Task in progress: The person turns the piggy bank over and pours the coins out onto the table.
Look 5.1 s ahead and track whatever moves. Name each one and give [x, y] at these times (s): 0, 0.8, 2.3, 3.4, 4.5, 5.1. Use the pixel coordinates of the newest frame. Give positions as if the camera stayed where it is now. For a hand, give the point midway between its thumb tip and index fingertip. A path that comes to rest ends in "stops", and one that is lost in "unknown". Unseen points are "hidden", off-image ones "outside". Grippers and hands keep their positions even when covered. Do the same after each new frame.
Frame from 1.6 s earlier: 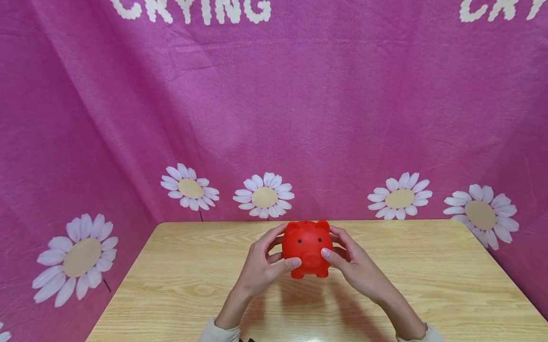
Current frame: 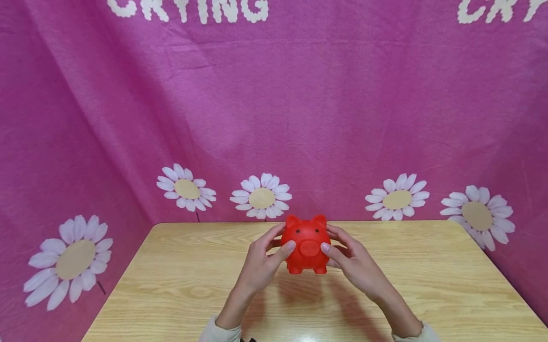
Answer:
left hand: [296, 230] [298, 240] [297, 238] [296, 234] [298, 236] [297, 242]
right hand: [320, 233] [324, 244] [324, 243] [322, 239] [322, 240] [326, 246]

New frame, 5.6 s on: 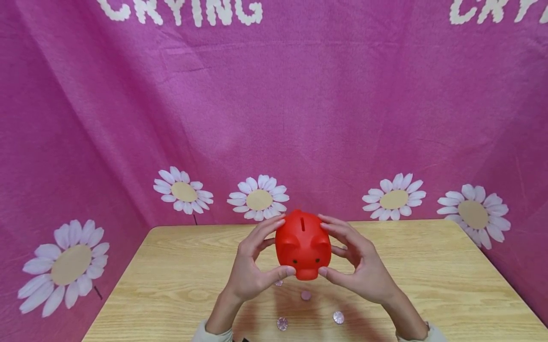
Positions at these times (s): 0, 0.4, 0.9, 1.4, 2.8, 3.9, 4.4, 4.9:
red piggy bank: [303, 244] [302, 247] [302, 252] [302, 252] [301, 242] [301, 251] stops

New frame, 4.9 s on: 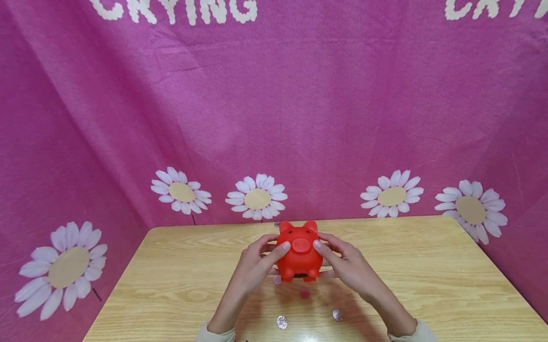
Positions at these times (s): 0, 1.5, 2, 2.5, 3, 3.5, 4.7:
red piggy bank: [299, 252] [298, 236] [299, 241] [299, 247] [299, 247] [299, 239] [300, 252]
left hand: [290, 237] [290, 239] [289, 235] [288, 232] [289, 233] [290, 238] [292, 248]
right hand: [315, 237] [319, 242] [318, 237] [315, 233] [315, 234] [319, 240] [316, 251]

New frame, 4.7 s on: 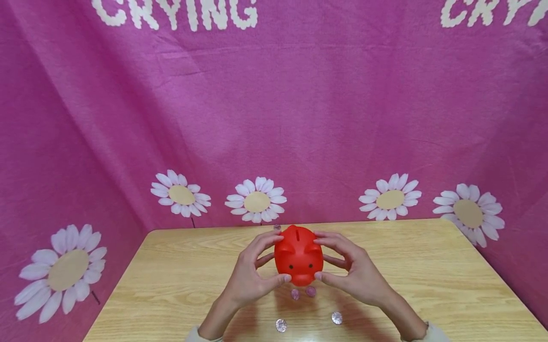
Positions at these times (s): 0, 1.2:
red piggy bank: [299, 255] [297, 268]
left hand: [292, 251] [292, 264]
right hand: [315, 254] [312, 266]

